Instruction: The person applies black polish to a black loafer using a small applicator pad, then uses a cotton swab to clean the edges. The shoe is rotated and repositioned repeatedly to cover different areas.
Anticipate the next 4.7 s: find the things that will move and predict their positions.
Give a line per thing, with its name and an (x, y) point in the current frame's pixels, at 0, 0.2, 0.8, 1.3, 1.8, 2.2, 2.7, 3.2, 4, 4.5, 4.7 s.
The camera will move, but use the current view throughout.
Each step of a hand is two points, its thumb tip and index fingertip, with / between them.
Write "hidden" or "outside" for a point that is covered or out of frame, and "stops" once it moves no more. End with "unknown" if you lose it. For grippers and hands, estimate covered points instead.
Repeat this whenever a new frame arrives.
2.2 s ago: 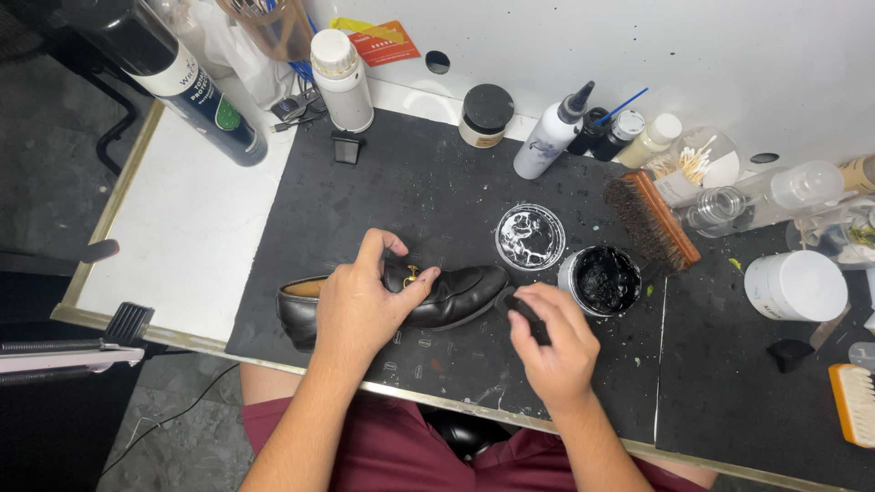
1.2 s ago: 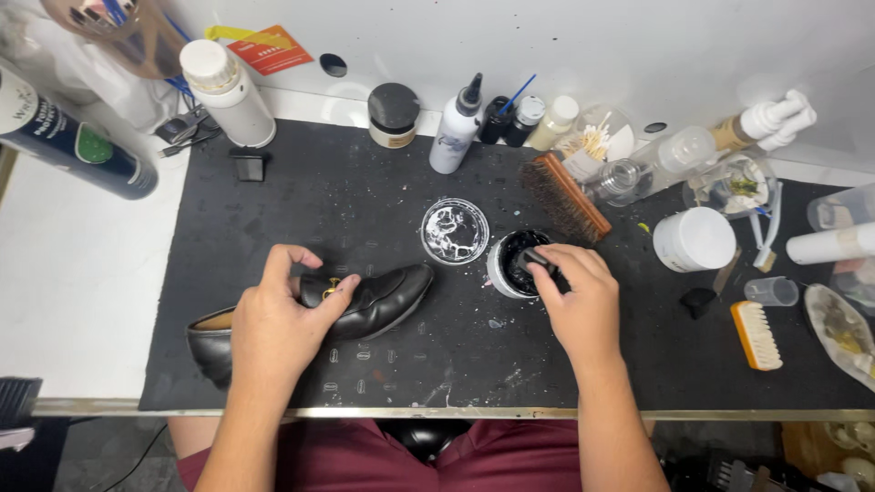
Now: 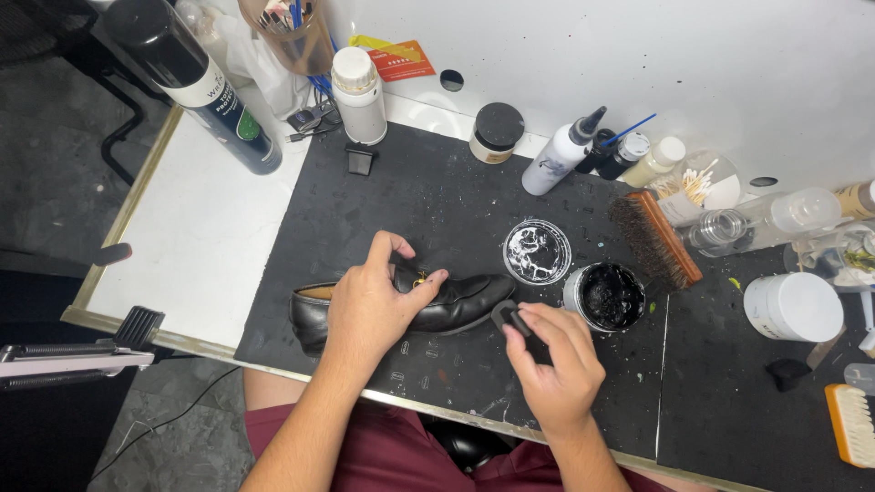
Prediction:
black leather loafer: (406, 306) (406, 307) (405, 307) (406, 305) (407, 304) (406, 305) (405, 303) (406, 302) (426, 310) (440, 301) (443, 301)
small black applicator pad: (517, 325) (510, 327) (513, 324) (515, 322) (535, 311) (538, 305) (517, 327) (480, 348) (565, 384) (563, 370) (563, 370)
left hand: (443, 277)/(401, 256) (443, 277)/(402, 257) (442, 277)/(401, 256) (443, 276)/(402, 256) (443, 277)/(401, 256) (442, 276)/(401, 255) (440, 274)/(399, 255) (440, 273)/(401, 254) (469, 297)/(448, 250) (488, 299)/(480, 259) (494, 294)/(485, 260)
right hand: (515, 321)/(529, 310) (510, 322)/(525, 312) (508, 324)/(523, 314) (506, 325)/(521, 314) (523, 308)/(539, 299) (525, 305)/(541, 297) (505, 325)/(522, 316) (486, 347)/(500, 335) (570, 386)/(570, 368) (610, 388)/(613, 379) (667, 355)/(673, 346)

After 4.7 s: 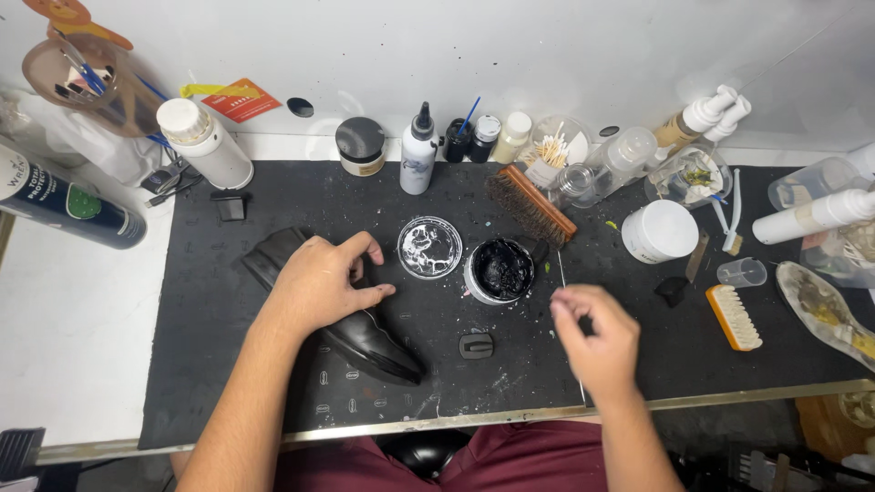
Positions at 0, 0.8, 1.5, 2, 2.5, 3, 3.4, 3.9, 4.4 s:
cotton swab: hidden hidden (379, 330) (386, 330) (398, 334) (408, 337) (414, 340) (423, 340) (392, 329)
left hand: (389, 292)/(372, 262) (383, 289)/(364, 258) (382, 283)/(364, 254) (383, 283)/(364, 253) (384, 282)/(365, 252) (383, 282)/(364, 253) (383, 282)/(364, 252) (382, 282)/(365, 251) (378, 275)/(362, 247)
right hand: (557, 302)/(559, 292) (591, 129)/(576, 119) (390, 337)/(379, 327) (400, 341)/(374, 335) (410, 343)/(386, 339) (420, 347)/(396, 342) (428, 349)/(404, 344) (433, 344)/(418, 341) (396, 330)/(389, 325)

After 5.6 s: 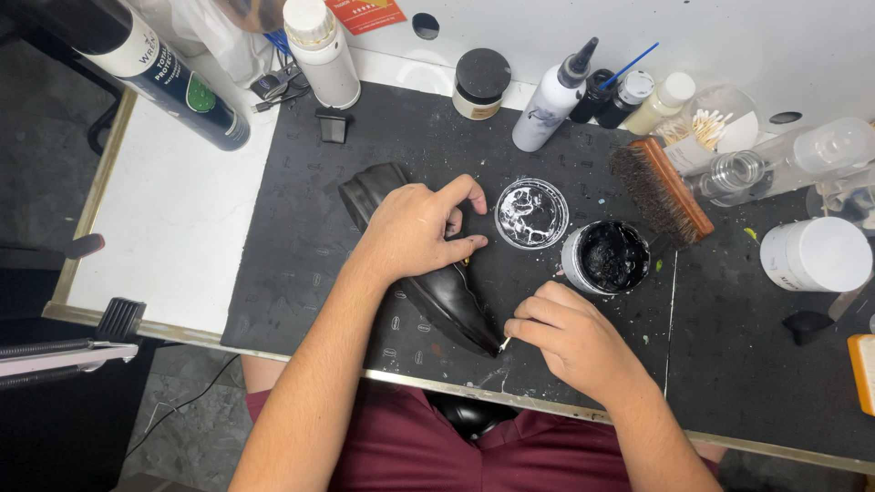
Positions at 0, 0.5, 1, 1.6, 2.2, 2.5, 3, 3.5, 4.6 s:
black leather loafer: (424, 272) (422, 271) (423, 271) (416, 272) (407, 266) (409, 269) (409, 272) (405, 272) (412, 248)
small black applicator pad: hidden hidden hidden (557, 328) (557, 328) (557, 328) (557, 328) (557, 328) (654, 290)
cotton swab: (514, 333) (513, 330) (516, 338) (583, 312) (552, 348) (514, 337) (510, 333) (588, 317) hidden
left hand: (481, 245)/(472, 210) (481, 244)/(472, 207) (480, 244)/(472, 208) (458, 235)/(446, 203) (441, 228)/(431, 202) (444, 230)/(434, 204) (446, 234)/(436, 208) (442, 228)/(431, 205) (420, 270)/(382, 236)
right hand: (531, 335)/(512, 329) (526, 337)/(510, 326) (532, 345)/(514, 332) (591, 312)/(585, 302) (558, 355)/(562, 339) (515, 340)/(520, 328) (510, 339)/(514, 330) (591, 324)/(599, 302) (647, 301)/(660, 282)

